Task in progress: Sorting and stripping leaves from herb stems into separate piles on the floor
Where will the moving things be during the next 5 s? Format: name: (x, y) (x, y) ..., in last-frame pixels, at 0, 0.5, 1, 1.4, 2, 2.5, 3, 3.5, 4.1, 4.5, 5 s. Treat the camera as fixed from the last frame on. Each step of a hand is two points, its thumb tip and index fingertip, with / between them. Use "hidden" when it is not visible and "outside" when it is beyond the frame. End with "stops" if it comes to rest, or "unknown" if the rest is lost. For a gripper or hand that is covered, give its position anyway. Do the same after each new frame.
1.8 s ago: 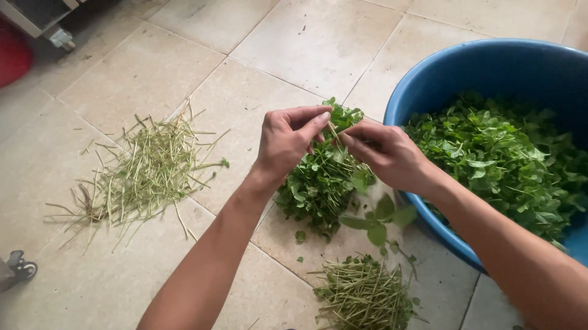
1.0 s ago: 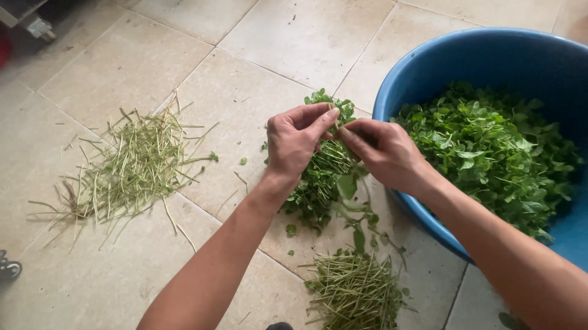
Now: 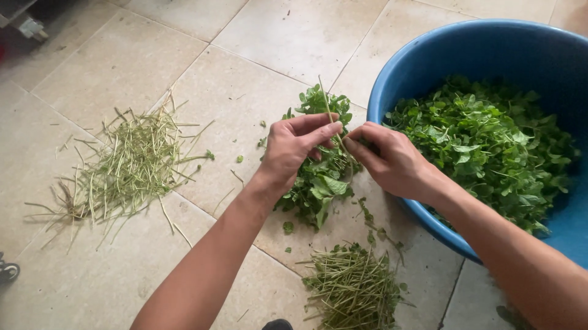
leafy herb sprig: (338, 138) (330, 129) (336, 133) (309, 124) (316, 120) (307, 103) (321, 113) (362, 255) hidden hidden hidden
handful of herb leaves: hidden (368, 134) (365, 146) (386, 129) (359, 151) (384, 136) (369, 138) (400, 126) (402, 151) (387, 150) (388, 151)
left hand: (340, 125)/(334, 116) (333, 122)/(324, 115) (337, 118)/(329, 115) (305, 101)/(298, 99) (304, 94)/(299, 97) (301, 93)/(292, 100) (324, 105)/(318, 108) (364, 261)/(362, 252) (315, 150)/(314, 151) (346, 153)/(346, 149) (348, 157)/(349, 152)
right hand: (347, 147)/(345, 149) (367, 121)/(362, 132) (343, 145)/(341, 145) (387, 113)/(379, 118) (358, 157)/(346, 142) (373, 118)/(374, 126) (354, 130)/(351, 126) (414, 93)/(408, 107) (380, 118)/(379, 125) (372, 117)/(367, 111) (372, 120)/(376, 139)

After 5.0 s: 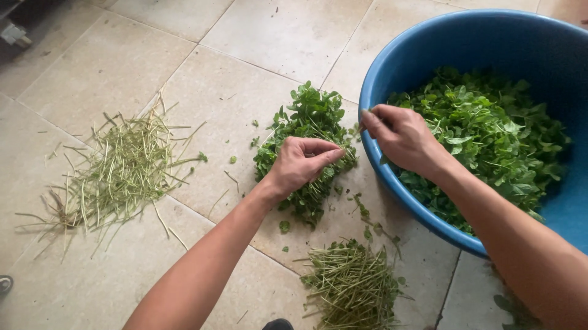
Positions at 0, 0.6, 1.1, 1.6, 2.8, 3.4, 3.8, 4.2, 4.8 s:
small herb sprig: (345, 148) (351, 138) (334, 137) hidden hidden hidden hidden hidden hidden
handful of herb leaves: (379, 147) (370, 138) (370, 148) (375, 149) (363, 156) hidden hidden hidden hidden
left hand: (339, 154)/(340, 149) (343, 143)/(344, 136) (330, 136)/(331, 136) (316, 184)/(315, 188) (332, 146)/(335, 146) (329, 215)/(331, 217) (267, 138)/(266, 144) (267, 144)/(267, 147) (270, 135)/(265, 131)
right hand: (362, 116)/(367, 135) (346, 126)/(345, 137) (355, 131)/(353, 141) (366, 129)/(361, 137) (345, 146)/(341, 144) (439, 106)/(442, 91) (432, 113)/(429, 108) (413, 114)/(411, 111) (400, 123)/(396, 118)

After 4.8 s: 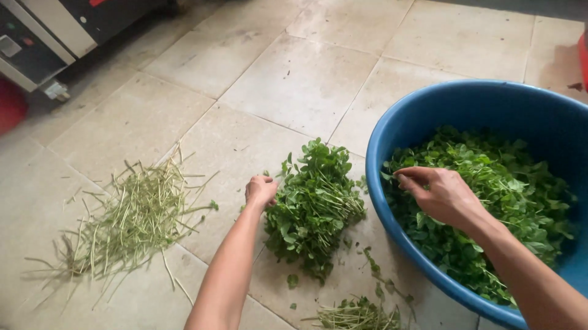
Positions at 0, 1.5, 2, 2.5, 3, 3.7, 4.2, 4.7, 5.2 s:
leafy herb sprig: hidden (337, 181) (342, 192) (330, 195) (336, 190) (335, 179) hidden hidden hidden
handful of herb leaves: hidden hidden hidden hidden hidden (360, 193) (401, 183) (393, 198) (351, 192)
left hand: (276, 185)/(271, 181) (339, 181)/(335, 181) (337, 193)/(339, 193) (328, 194)/(328, 193) (335, 189)/(336, 191) (341, 184)/(343, 186) (336, 231)/(338, 230) (320, 151)/(318, 148) (315, 156)/(308, 150)
right hand: (399, 182)/(395, 176) (347, 194)/(343, 202) (365, 155)/(351, 155) (360, 182)/(355, 190) (349, 195)/(349, 195) (360, 180)/(356, 189) (393, 161)/(385, 168) (376, 175)/(371, 183) (329, 199)/(325, 177)

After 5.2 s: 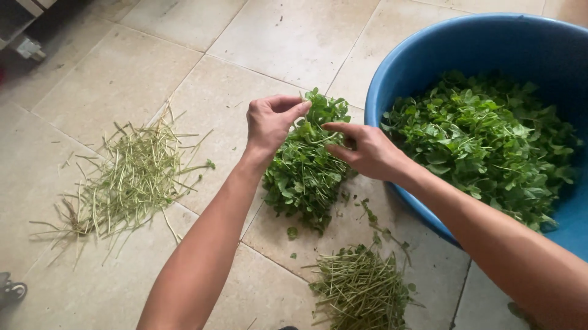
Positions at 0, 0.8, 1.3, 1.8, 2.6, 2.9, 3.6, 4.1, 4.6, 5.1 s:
leafy herb sprig: (314, 131) (326, 129) (332, 132) (326, 125) (329, 114) (325, 109) (321, 97) (326, 113) hidden hidden
handful of herb leaves: (349, 142) (346, 129) hidden hidden (361, 157) (365, 154) (361, 140) (365, 131) (392, 122) (402, 124)
left hand: (310, 105)/(303, 99) (321, 111)/(313, 109) (328, 109)/(319, 104) (322, 111)/(312, 109) (297, 88)/(290, 95) (289, 86)/(284, 94) (302, 86)/(300, 91) (311, 96)/(308, 100) (348, 188)/(350, 183) (335, 158)/(337, 162)
right hand: (326, 150)/(322, 127) (331, 125)/(324, 128) (341, 117)/(332, 121) (328, 129)/(329, 127) (343, 142)/(328, 119) (355, 137)/(328, 133) (356, 130)/(353, 138) (347, 126)/(340, 120) (394, 98)/(388, 105) (400, 99)/(394, 104)

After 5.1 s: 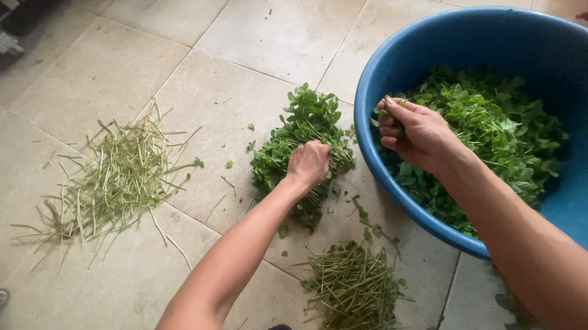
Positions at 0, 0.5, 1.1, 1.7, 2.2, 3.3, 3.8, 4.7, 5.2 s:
leafy herb sprig: hidden (323, 123) (304, 118) (328, 125) hidden hidden hidden hidden hidden
leafy herb sprig: hidden hidden hidden hidden hidden (336, 130) (337, 138) (317, 117) (333, 174)
handful of herb leaves: (390, 121) (391, 118) (363, 130) (349, 127) (382, 123) (359, 124) (358, 138) (351, 131) (376, 128)
left hand: (324, 155)/(327, 159) (314, 115)/(317, 114) (292, 98)/(294, 109) (318, 106)/(324, 114) (345, 237)/(345, 226) (335, 136)/(338, 131) (338, 127)/(339, 125) (305, 100)/(310, 106) (330, 169)/(332, 172)
right hand: (388, 96)/(381, 101) (372, 107)/(370, 115) (346, 125)/(338, 128) (335, 128)/(332, 136) (378, 100)/(374, 107) (329, 120)/(329, 123) (334, 151)/(337, 154) (331, 132)/(330, 144) (374, 95)/(367, 106)

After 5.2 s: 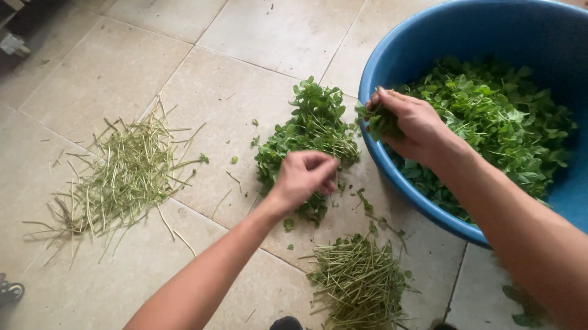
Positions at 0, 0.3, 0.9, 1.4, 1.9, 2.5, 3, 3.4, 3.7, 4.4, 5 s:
leafy herb sprig: (337, 167) (347, 252) hidden hidden hidden hidden hidden hidden hidden hidden hidden
leafy herb sprig: hidden hidden hidden hidden hidden hidden hidden (321, 105) (332, 114) (336, 114) (339, 112)
handful of herb leaves: (380, 120) (385, 121) (386, 129) (351, 131) (356, 121) (392, 123) (391, 126) (371, 120) (359, 117) (356, 115) (360, 120)
left hand: (335, 162)/(337, 165) (343, 256)/(338, 259) (291, 159)/(297, 164) (321, 125)/(317, 121) (332, 119)/(328, 116) (341, 243)/(345, 239) (320, 150)/(324, 151) (315, 95)/(309, 92) (329, 108)/(322, 105) (336, 106)/(330, 100) (335, 98)/(331, 96)
right hand: (377, 87)/(370, 98) (383, 88)/(378, 99) (366, 101)/(360, 112) (331, 133)/(325, 133) (338, 124)/(334, 125) (374, 92)/(371, 101) (369, 105)/(364, 110) (354, 105)/(346, 109) (331, 119)/(332, 121) (340, 121)/(335, 124) (346, 117)/(344, 117)

